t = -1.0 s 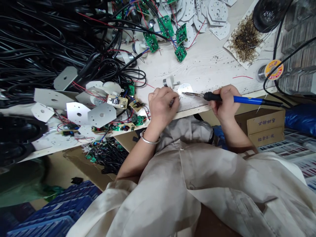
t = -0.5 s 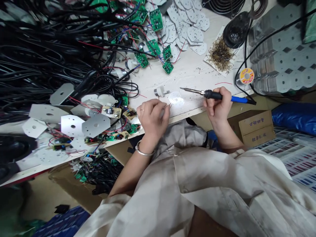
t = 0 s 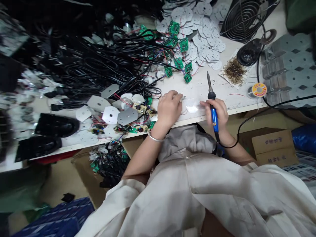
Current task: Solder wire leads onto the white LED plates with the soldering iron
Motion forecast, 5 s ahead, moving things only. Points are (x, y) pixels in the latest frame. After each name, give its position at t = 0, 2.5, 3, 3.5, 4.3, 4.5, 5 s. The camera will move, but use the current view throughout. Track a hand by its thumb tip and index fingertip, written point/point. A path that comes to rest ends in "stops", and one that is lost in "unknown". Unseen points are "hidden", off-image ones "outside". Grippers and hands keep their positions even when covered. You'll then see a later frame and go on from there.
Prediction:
blue soldering iron: (213, 105) hidden hidden hidden (199, 114) stops
left hand: (177, 103)/(180, 96) (147, 111)/(150, 108) (151, 113)/(153, 115) (151, 112)/(149, 110) (150, 109)/(150, 109) (156, 104)/(155, 104) (153, 105)/(154, 106)

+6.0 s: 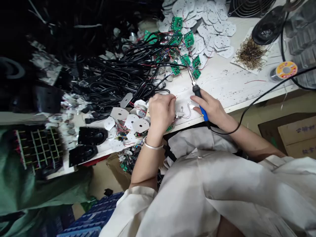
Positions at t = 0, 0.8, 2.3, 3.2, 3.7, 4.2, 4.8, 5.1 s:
blue soldering iron: (199, 100) (222, 105) (275, 89) (222, 107) (199, 111) (291, 80) (280, 80) (269, 88)
white LED plate: (191, 104) (195, 97) (195, 97) (195, 97) (189, 101) (191, 98) stops
left hand: (175, 100)/(176, 100) (180, 98)/(180, 99) (181, 101)/(183, 103) (184, 104)/(185, 106) stops
right hand: (196, 107)/(190, 98) (217, 107)/(213, 99) (269, 74)/(264, 74) (213, 105)/(210, 99) (194, 112)/(190, 105) (293, 65)/(279, 71) (278, 64)/(269, 68) (263, 78)/(253, 85)

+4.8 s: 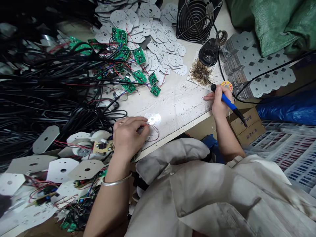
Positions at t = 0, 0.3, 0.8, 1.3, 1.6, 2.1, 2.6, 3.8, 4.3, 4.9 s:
blue soldering iron: (223, 97) (216, 107) (182, 124) (181, 124) (182, 123) (183, 124) (169, 133) (184, 127) stops
right hand: (219, 86)/(214, 87) (210, 100)/(205, 103) (173, 121)/(170, 124) (169, 122)/(168, 126) (171, 122)/(169, 124) (174, 125)/(171, 121) (163, 136)/(154, 130) (177, 123)/(172, 125) (173, 125)/(169, 127) (174, 123)/(169, 126)

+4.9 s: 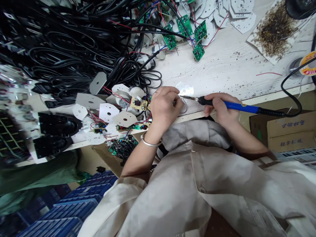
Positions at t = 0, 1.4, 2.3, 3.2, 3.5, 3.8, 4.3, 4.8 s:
blue soldering iron: (221, 103) (243, 99) (240, 40) (266, 87) (265, 84) (240, 95) (217, 102) (210, 95)
white LED plate: (186, 90) (165, 104) (93, 142) stops
green circuit board with black cable and wire leads: hidden (170, 42) (167, 44) (164, 91) (164, 92) (162, 94) (163, 97) (169, 99)
left hand: (176, 98)/(178, 102) (163, 112)/(161, 111) (205, 75)/(207, 59) (187, 100)/(189, 95) (188, 103)/(189, 103) (187, 101)/(187, 102) (191, 95)/(191, 96) (195, 105)/(194, 106)
right hand: (213, 97)/(205, 99) (233, 100)/(236, 89) (238, 49)/(228, 35) (281, 72)/(250, 73) (270, 67)/(252, 73) (233, 95)/(231, 82) (208, 105)/(207, 91) (202, 100)/(199, 88)

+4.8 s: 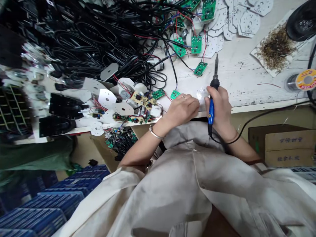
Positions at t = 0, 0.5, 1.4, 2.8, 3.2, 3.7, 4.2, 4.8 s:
blue soldering iron: (213, 97) (209, 102) (220, 102) (234, 115) (224, 113) (213, 113) (214, 113) (217, 113)
white LED plate: (202, 94) (196, 98) (202, 99) (200, 100) stops
left hand: (198, 105)/(197, 107) (192, 96)/(191, 98) (193, 99)/(192, 101) (192, 100)/(192, 101) (192, 100)/(192, 100) (192, 106)/(195, 103) (191, 105)/(192, 104) (193, 103)/(192, 106)
right hand: (205, 101)/(204, 90) (205, 103)/(200, 95) (211, 107)/(209, 94) (230, 105)/(218, 107) (216, 113)/(217, 101) (207, 113)/(205, 104) (208, 114)/(205, 104) (210, 116)/(209, 105)

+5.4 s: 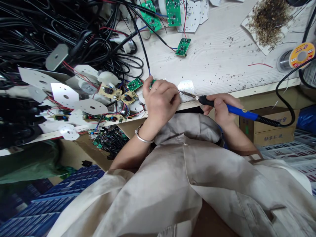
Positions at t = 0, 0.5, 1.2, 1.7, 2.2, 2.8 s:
blue soldering iron: (222, 105) (222, 104) (228, 106) (202, 105) (203, 104) (200, 104)
left hand: (176, 94)/(178, 96) (177, 94)/(179, 95) (176, 92)/(177, 96) (166, 86)/(167, 87) (127, 37)/(134, 41) (111, 38)/(110, 49)
right hand: (215, 98)/(206, 98) (215, 97)/(205, 98) (222, 101)/(215, 94) (194, 105)/(195, 96) (195, 102)/(196, 96) (194, 101)/(193, 94)

